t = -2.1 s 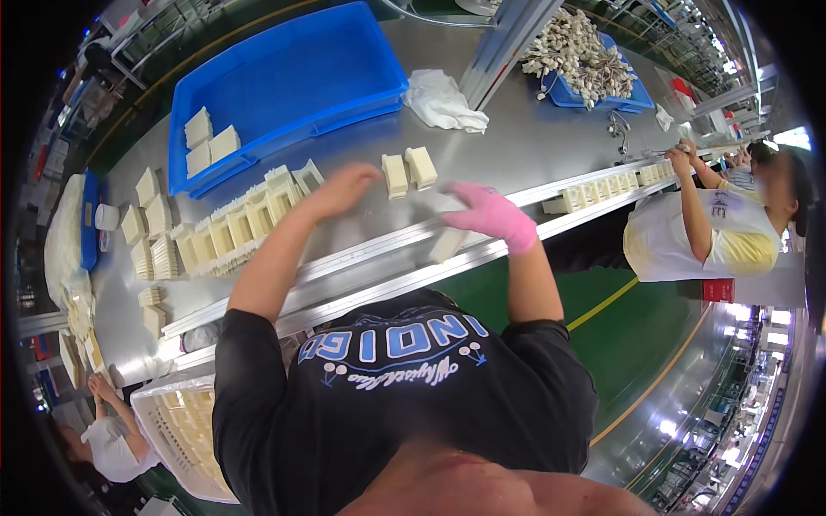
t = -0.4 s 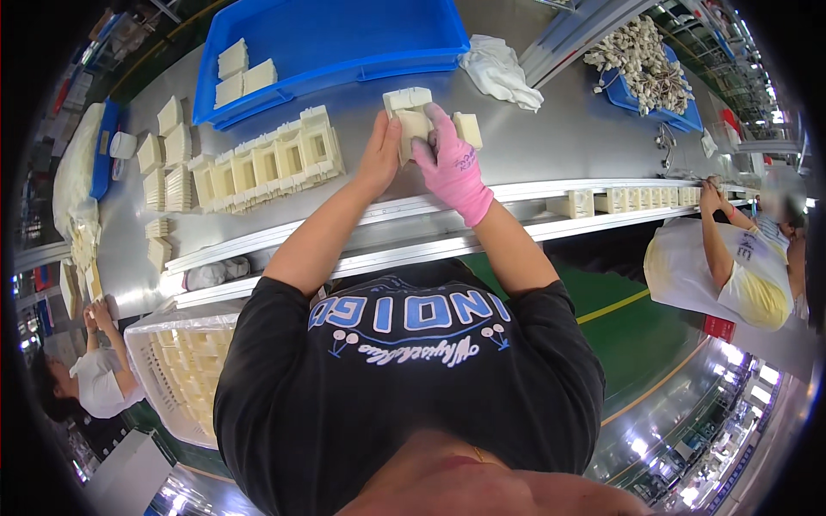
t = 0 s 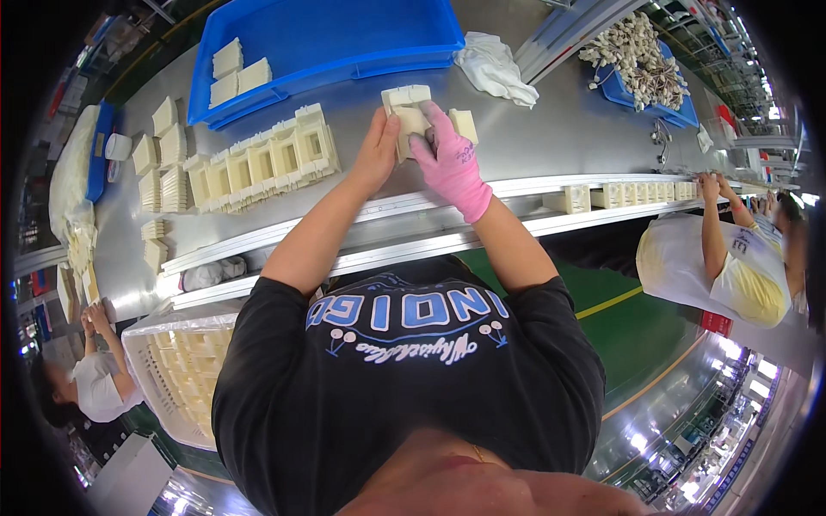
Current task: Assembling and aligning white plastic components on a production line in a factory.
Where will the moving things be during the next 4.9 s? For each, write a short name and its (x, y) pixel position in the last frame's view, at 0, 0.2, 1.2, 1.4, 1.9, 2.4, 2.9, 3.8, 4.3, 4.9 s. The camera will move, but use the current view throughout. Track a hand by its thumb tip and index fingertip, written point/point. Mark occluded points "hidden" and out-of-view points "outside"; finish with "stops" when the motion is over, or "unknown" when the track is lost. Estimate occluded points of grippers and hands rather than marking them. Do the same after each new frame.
white plastic frame housing: (408, 116) (412, 125) (410, 122) (412, 120) (417, 130) (394, 116) (405, 120) (416, 135) (577, 200) (580, 198)
white plastic frame housing: (316, 141) (316, 141) (316, 141) (316, 141) (316, 141) (316, 141) (316, 141) (316, 141) (316, 141) (368, 121)
left hand: (393, 116)/(405, 108) (404, 119)/(412, 114) (408, 118)/(409, 114) (398, 116)/(409, 111) (414, 129)/(415, 125) (393, 117)/(386, 113) (395, 114)/(404, 110) (424, 133)/(428, 128) (340, 139)/(362, 128) (363, 110)/(364, 105)
right hand: (416, 141)/(426, 105) (418, 144)/(419, 108) (421, 143)/(429, 121) (420, 139)/(431, 113) (428, 148)/(422, 120) (414, 152)/(423, 130) (420, 139)/(429, 115) (442, 140)/(444, 100) (522, 188)/(535, 177) (457, 134)/(470, 118)

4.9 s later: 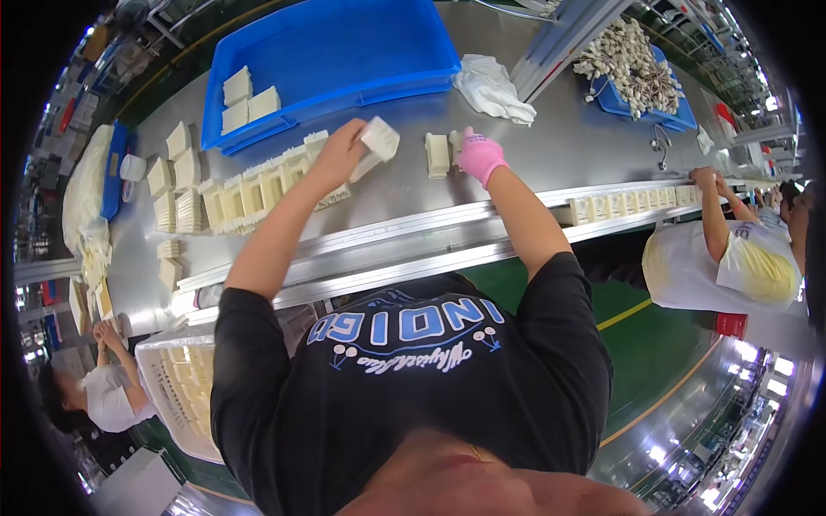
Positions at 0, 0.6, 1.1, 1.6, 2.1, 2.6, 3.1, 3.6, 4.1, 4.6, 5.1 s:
white plastic frame housing: (370, 147) (406, 147) (411, 153) (437, 205) (561, 214) (561, 214) (561, 214) (561, 214) (561, 214) hidden hidden
white plastic frame housing: hidden (325, 166) (325, 166) (325, 166) (325, 168) (346, 126) (410, 144) (416, 153) (439, 200) (557, 215) (557, 215)
white plastic frame housing: hidden hidden hidden hidden hidden (331, 178) (331, 178) (331, 178) (331, 178) (336, 185) (390, 159)
cream pleated insert: (458, 148) (407, 157) (409, 162) (433, 208) hidden hidden hidden hidden hidden hidden hidden
cream pleated insert: hidden hidden hidden hidden (461, 152) (461, 146) (413, 154) (417, 161) (438, 204) hidden hidden
left hand: (366, 137)/(368, 132) (397, 148)/(404, 143) (408, 152)/(412, 144) (438, 195)/(444, 192) (314, 147)/(315, 130) (344, 115)/(349, 116) (401, 143)/(409, 140) (416, 153)/(419, 144) (443, 204)/(450, 208) (343, 178)/(348, 177) (385, 142)/(392, 144)
right hand: (458, 156)/(470, 140) (414, 167)/(423, 139) (415, 177)/(412, 148) (459, 187)/(444, 146) (486, 167)/(494, 152) (455, 140)/(466, 135) (419, 158)/(427, 136) (425, 168)/(418, 143) (456, 190)/(437, 150) (510, 171)/(514, 152) (457, 146)/(467, 134)

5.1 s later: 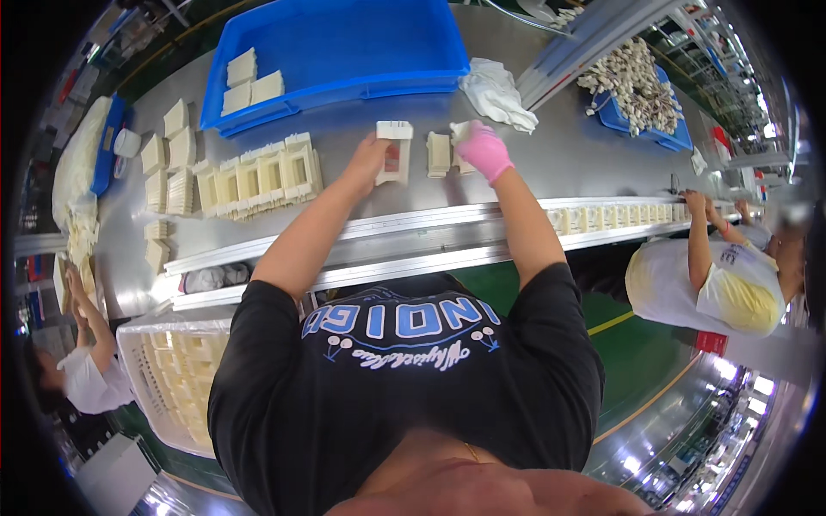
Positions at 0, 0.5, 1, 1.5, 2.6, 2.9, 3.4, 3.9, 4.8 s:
white plastic frame housing: (394, 152) (405, 140) (411, 139) (414, 150) (582, 218) stops
white plastic frame housing: (301, 168) (301, 168) (301, 168) (301, 168) (301, 168) (343, 155) (385, 159) (405, 146) (410, 151)
cream pleated insert: (462, 142) (409, 150) (412, 150) (414, 158) hidden hidden hidden hidden hidden
cream pleated insert: hidden hidden hidden hidden (465, 153) (459, 143) (458, 147) (407, 154) (410, 161)
left hand: (389, 135)/(395, 138) (396, 138)/(401, 135) (397, 134)/(409, 128) (412, 145)/(416, 138) (296, 178)/(313, 178) (341, 145)/(348, 138) (384, 141)/(387, 149) (396, 142)/(402, 139) (409, 149)/(411, 141)
right hand: (459, 145)/(469, 135) (412, 160)/(423, 133) (417, 159)/(426, 129) (418, 168)/(416, 138) (512, 184)/(519, 163) (449, 166)/(460, 144) (457, 154)/(469, 139) (413, 158)/(421, 140) (418, 174)/(414, 141)

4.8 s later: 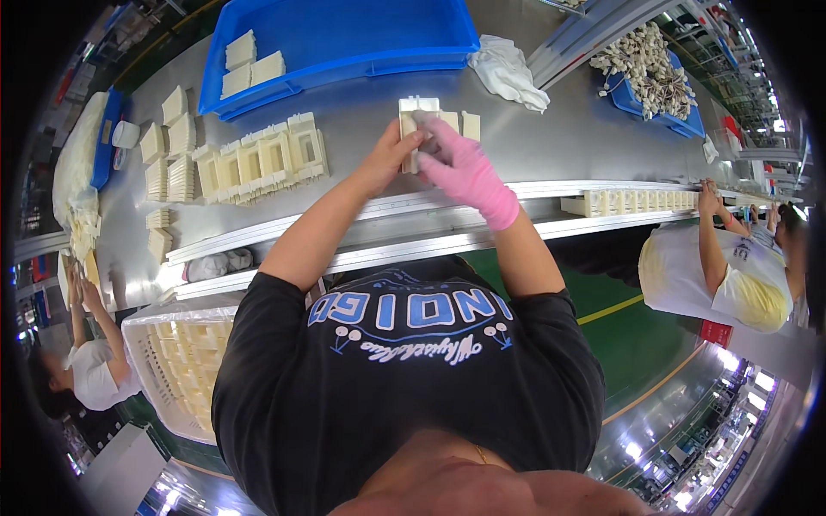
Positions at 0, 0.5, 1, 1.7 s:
white plastic frame housing: (419, 130) (460, 203) (579, 205) (579, 205)
white plastic frame housing: (307, 147) (307, 147) (315, 126) (418, 124)
cream pleated insert: (419, 141) (460, 207) hidden hidden
cream pleated insert: hidden (470, 128) (473, 128) (436, 135)
left hand: (418, 127)/(420, 120) (412, 166)/(416, 155) (310, 111)/(314, 99) (413, 117)/(413, 114)
right hand: (428, 154)/(423, 119) (482, 192)/(475, 158) (478, 132)/(487, 121) (446, 125)/(444, 129)

